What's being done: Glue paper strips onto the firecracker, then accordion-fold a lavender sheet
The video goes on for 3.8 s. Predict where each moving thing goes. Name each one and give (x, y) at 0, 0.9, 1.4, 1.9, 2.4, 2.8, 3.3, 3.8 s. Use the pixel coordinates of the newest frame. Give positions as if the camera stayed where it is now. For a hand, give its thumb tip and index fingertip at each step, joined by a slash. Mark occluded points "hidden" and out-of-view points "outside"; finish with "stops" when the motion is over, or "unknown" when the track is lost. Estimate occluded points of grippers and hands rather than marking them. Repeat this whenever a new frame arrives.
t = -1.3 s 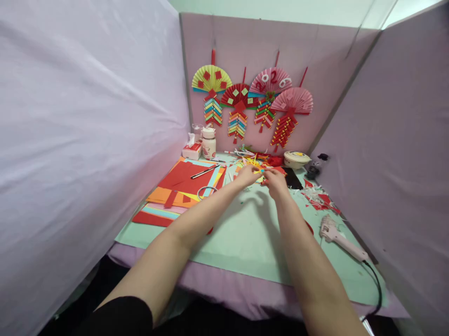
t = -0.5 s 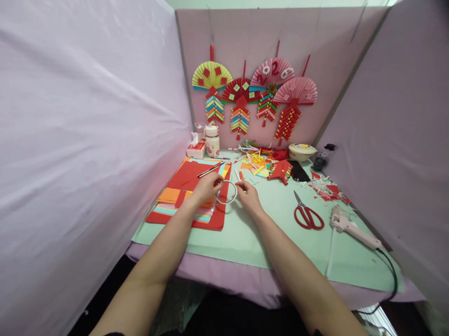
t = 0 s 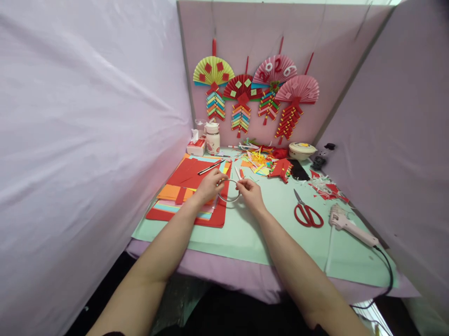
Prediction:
white ring: (229, 190) (200, 177) stops
left hand: (223, 182)/(229, 181) (217, 191)/(213, 187) (211, 202)/(212, 191) (207, 204)/(208, 194) (204, 199)/(205, 192) (205, 205)/(205, 192) (199, 186)/(204, 181) (202, 186)/(207, 181)
right hand: (237, 183)/(237, 184) (235, 192)/(233, 193) (226, 199)/(223, 199) (226, 199)/(223, 200) (221, 205)/(213, 205) (218, 204)/(210, 197) (218, 203)/(211, 197) (212, 186)/(207, 187)

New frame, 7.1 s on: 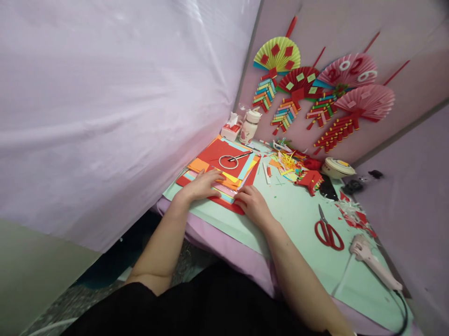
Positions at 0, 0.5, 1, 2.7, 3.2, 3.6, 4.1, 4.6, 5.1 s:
lavender paper sheet: (228, 196) (228, 196) (228, 196) (228, 196) (228, 196) (228, 196) (228, 175) (228, 167) (225, 164)
stack of colored paper: (221, 169) (221, 169) (221, 169) (225, 168) (224, 167) (224, 167) (226, 162) (226, 157) (225, 156)
left hand: (221, 194)/(225, 182) (220, 194)/(223, 187) (220, 193)/(222, 188) (224, 187)/(223, 188) (223, 187)/(222, 188) (223, 186)/(223, 188) (220, 171)/(220, 173) (221, 163)/(219, 166) (220, 164)/(217, 167)

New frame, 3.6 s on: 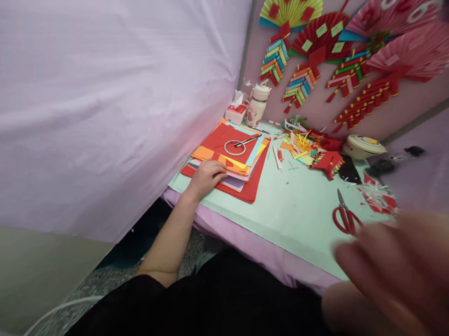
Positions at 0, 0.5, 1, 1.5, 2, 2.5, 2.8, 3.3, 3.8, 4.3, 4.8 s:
lavender paper sheet: (234, 184) (234, 161) (233, 152) (230, 149) (231, 154) (233, 164) (234, 166) (233, 172) (233, 179) stops
stack of colored paper: (229, 153) (231, 147) (231, 142) (230, 140) (230, 142) (230, 147) stops
left hand: (228, 174)/(228, 175) (224, 157)/(225, 159) (225, 149)/(223, 152) (224, 149)/(221, 153) (223, 152)/(222, 156) (225, 159)/(225, 161) (225, 160)/(225, 162) (227, 164)/(228, 164) (226, 167)/(229, 171) (228, 168)/(234, 173) (228, 173)/(225, 176)

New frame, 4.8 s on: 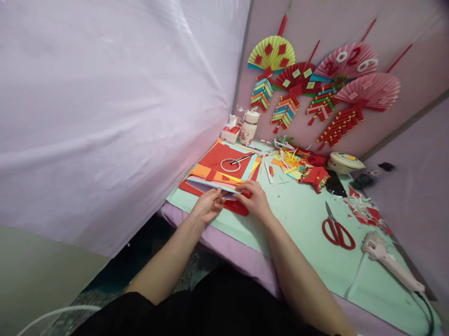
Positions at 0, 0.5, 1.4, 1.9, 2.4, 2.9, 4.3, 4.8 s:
lavender paper sheet: (226, 194) (226, 194) (204, 186) (203, 180) (204, 185) (207, 187) (205, 181) (191, 197)
left hand: (223, 187)/(220, 191) (222, 189)/(221, 190) (225, 190)/(221, 192) (222, 183)/(222, 189) (218, 187)/(216, 196) (220, 184)/(219, 189) (217, 196)/(219, 196) (211, 206)/(216, 202)
right hand: (235, 193)/(236, 192) (235, 193)/(236, 189) (225, 191)/(225, 191) (223, 184)/(224, 185) (222, 185)/(223, 184) (221, 186)/(220, 188) (217, 187)/(218, 190) (194, 223)/(194, 223)

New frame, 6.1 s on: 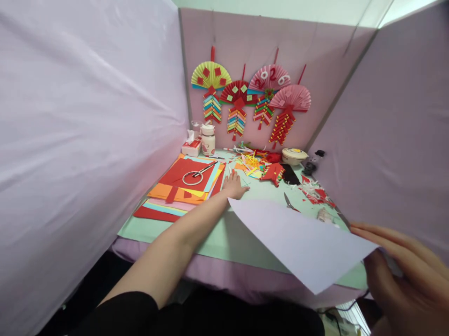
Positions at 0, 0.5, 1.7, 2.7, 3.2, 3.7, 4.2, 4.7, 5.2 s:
lavender paper sheet: (302, 240) (259, 208) (247, 218) (247, 218) (252, 221) (255, 222) (257, 223) (256, 221) (258, 215)
red-handled scissors: (290, 204) (290, 204) (290, 204) (293, 204) (215, 174) (202, 171) stops
left hand: (249, 187)/(239, 175) (238, 174)/(234, 167) (241, 217)/(241, 198) (240, 217)/(240, 197) (244, 219)/(245, 197) unknown
right hand: (359, 241)/(350, 230) (307, 228)/(297, 221) (338, 230)/(335, 230) (296, 210)/(299, 208) (214, 179)/(219, 176) (201, 180)/(205, 175) (272, 186)/(269, 186) (268, 189)/(267, 185) (289, 262)/(281, 243)

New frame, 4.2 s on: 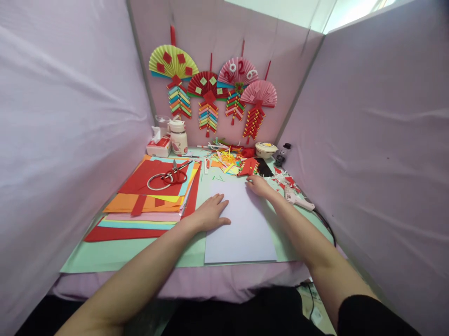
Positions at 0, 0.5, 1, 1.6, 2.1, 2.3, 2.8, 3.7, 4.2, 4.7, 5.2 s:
lavender paper sheet: (239, 221) (238, 219) (239, 214) (238, 209) stops
left hand: (231, 222)/(228, 202) (230, 221)/(228, 201) (233, 254)/(236, 233) (230, 243)/(232, 243) (226, 245)/(228, 244) (226, 243)/(225, 248) (224, 238)/(221, 244) (233, 241)/(230, 242) (236, 237)/(231, 242) (232, 236)/(226, 242) (230, 236)/(225, 241)
right hand: (249, 182)/(247, 182) (246, 186)/(244, 181) (271, 254)/(263, 238) (266, 248)/(258, 236) (261, 243)/(256, 241) (261, 244)/(257, 242) (262, 238)/(264, 243) (261, 237)/(268, 241) (265, 238)/(270, 242) stops

